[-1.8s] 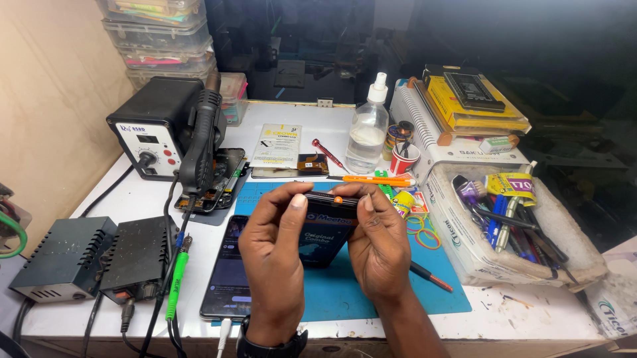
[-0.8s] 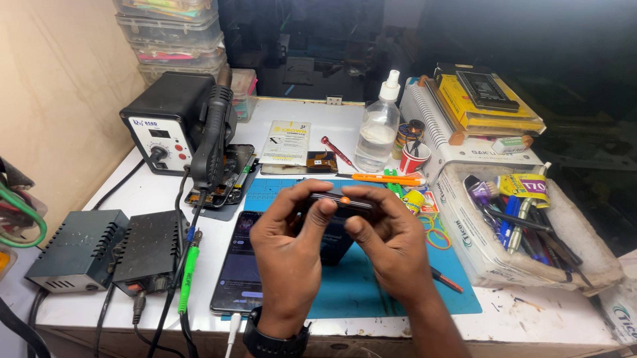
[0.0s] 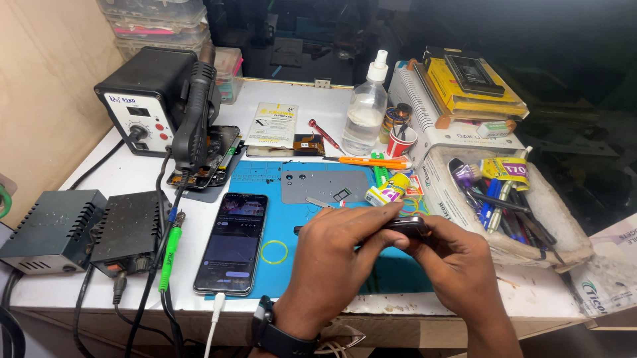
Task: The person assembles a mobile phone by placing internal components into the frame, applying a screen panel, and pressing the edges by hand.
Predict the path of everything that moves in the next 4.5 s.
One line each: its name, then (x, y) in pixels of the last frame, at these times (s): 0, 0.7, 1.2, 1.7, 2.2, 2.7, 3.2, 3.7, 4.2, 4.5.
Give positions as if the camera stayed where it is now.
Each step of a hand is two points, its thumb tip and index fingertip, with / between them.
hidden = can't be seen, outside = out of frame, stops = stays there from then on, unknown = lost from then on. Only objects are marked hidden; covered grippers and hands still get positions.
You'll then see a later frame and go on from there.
black smartphone with printed screen film: (366, 229) (359, 238) (359, 239) (384, 211) (333, 212) (324, 185) (322, 184) (318, 187) (316, 192) (314, 206)
left hand: (402, 238)/(400, 207) (424, 242)/(420, 214) (425, 229)/(429, 224) (369, 239)/(315, 194) (333, 220)/(347, 204) (376, 215)/(371, 196) (385, 217)/(379, 201) (387, 222)/(377, 205) (381, 240)/(368, 203) (387, 269)/(370, 226)
right hand: (405, 242)/(403, 222) (412, 246)/(405, 233) (412, 243)/(404, 229) (417, 246)/(428, 232) (424, 266)/(438, 235) (398, 249)/(400, 231) (394, 254)/(404, 232) (399, 255)/(409, 241) (405, 280)/(409, 256) (418, 294)/(419, 277)

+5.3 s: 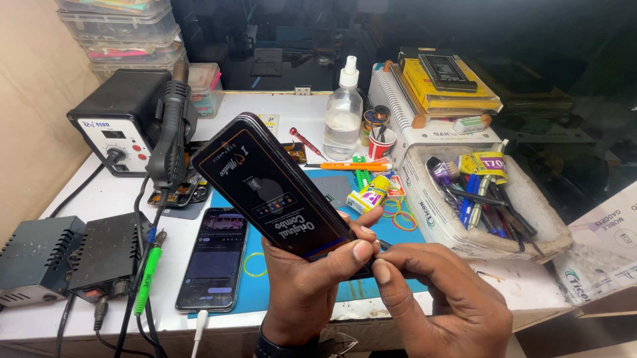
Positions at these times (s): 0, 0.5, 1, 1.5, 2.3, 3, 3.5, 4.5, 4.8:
black smartphone with printed screen film: (279, 199) (284, 210) (318, 240) (343, 216) (391, 200) (333, 149) (309, 125) (327, 145) (322, 140)
left hand: (365, 244)/(354, 226) (353, 255)/(340, 219) (276, 244)/(303, 172) (325, 221)/(310, 201) (367, 228)/(342, 175) (283, 140)/(284, 120) (270, 87)/(327, 97) (357, 159)/(356, 120) (349, 147)/(344, 117)
right hand: (385, 267)/(388, 253) (369, 299)/(378, 261) (379, 288)/(393, 264) (370, 255)/(377, 222) (444, 204)/(437, 182) (364, 183)/(361, 162) (327, 165)/(323, 155) (332, 172)/(328, 147) (330, 174)/(325, 158)

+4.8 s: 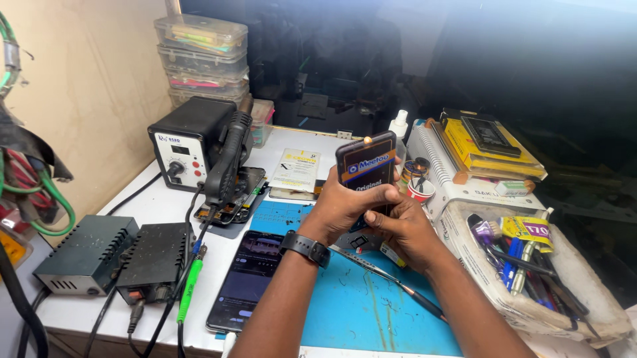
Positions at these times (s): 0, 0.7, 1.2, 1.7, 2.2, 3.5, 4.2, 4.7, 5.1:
black smartphone with printed screen film: (366, 181) (408, 203) (351, 190) stops
left hand: (395, 190)/(391, 163) (439, 248)/(434, 191) (310, 151)/(370, 155) (296, 147)/(365, 160) (295, 149)/(365, 161) (299, 150)/(369, 163) (301, 150)/(369, 161) (301, 150)/(370, 157) (303, 149)/(369, 156)
right hand: (368, 214)/(363, 199) (383, 230)/(376, 206) (361, 216)/(357, 211) (355, 221)/(353, 220) stops

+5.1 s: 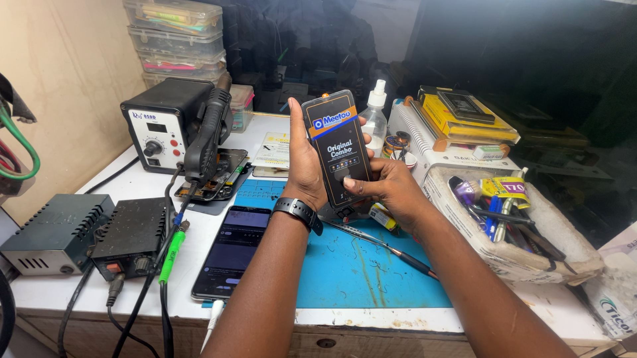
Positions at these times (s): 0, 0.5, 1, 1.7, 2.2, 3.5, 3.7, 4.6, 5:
left hand: (289, 105)/(357, 112) (289, 104)/(359, 113) (290, 104)/(360, 115) (289, 105)/(360, 114) (288, 103)/(362, 114) (340, 125)/(338, 118) (338, 124)/(337, 119) (326, 120)/(346, 134) (306, 128)/(349, 136)
right hand: (345, 184)/(346, 182) (345, 184)/(346, 182) (345, 184)/(346, 183) (346, 184)/(348, 183) (346, 184)/(347, 182) (358, 164)/(353, 159) (358, 162)/(353, 159) (348, 174)/(347, 153) (368, 175)/(362, 152)

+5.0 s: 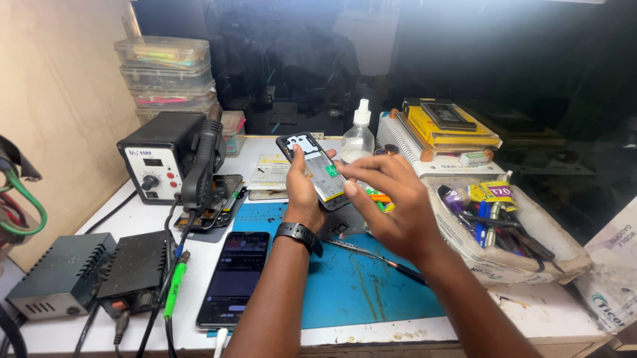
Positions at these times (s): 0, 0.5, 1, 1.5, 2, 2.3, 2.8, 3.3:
black smartphone with printed screen film: (317, 171) (310, 167) (310, 166) (303, 172) (334, 150) (337, 152) (330, 156) (335, 159)
left hand: (292, 148)/(334, 151) (282, 144)/(328, 145) (282, 145)/(326, 144) (287, 146)/(324, 159) (330, 150)/(329, 143) (333, 151)/(333, 144) (334, 154)/(327, 142) (336, 155)/(333, 142)
right hand: (352, 190)/(344, 169) (500, 247)/(506, 220) (432, 237)/(435, 201) (332, 203)/(318, 180) (361, 172)/(353, 166) (364, 176)/(357, 171) (393, 193)/(389, 182) (401, 221)/(406, 219)

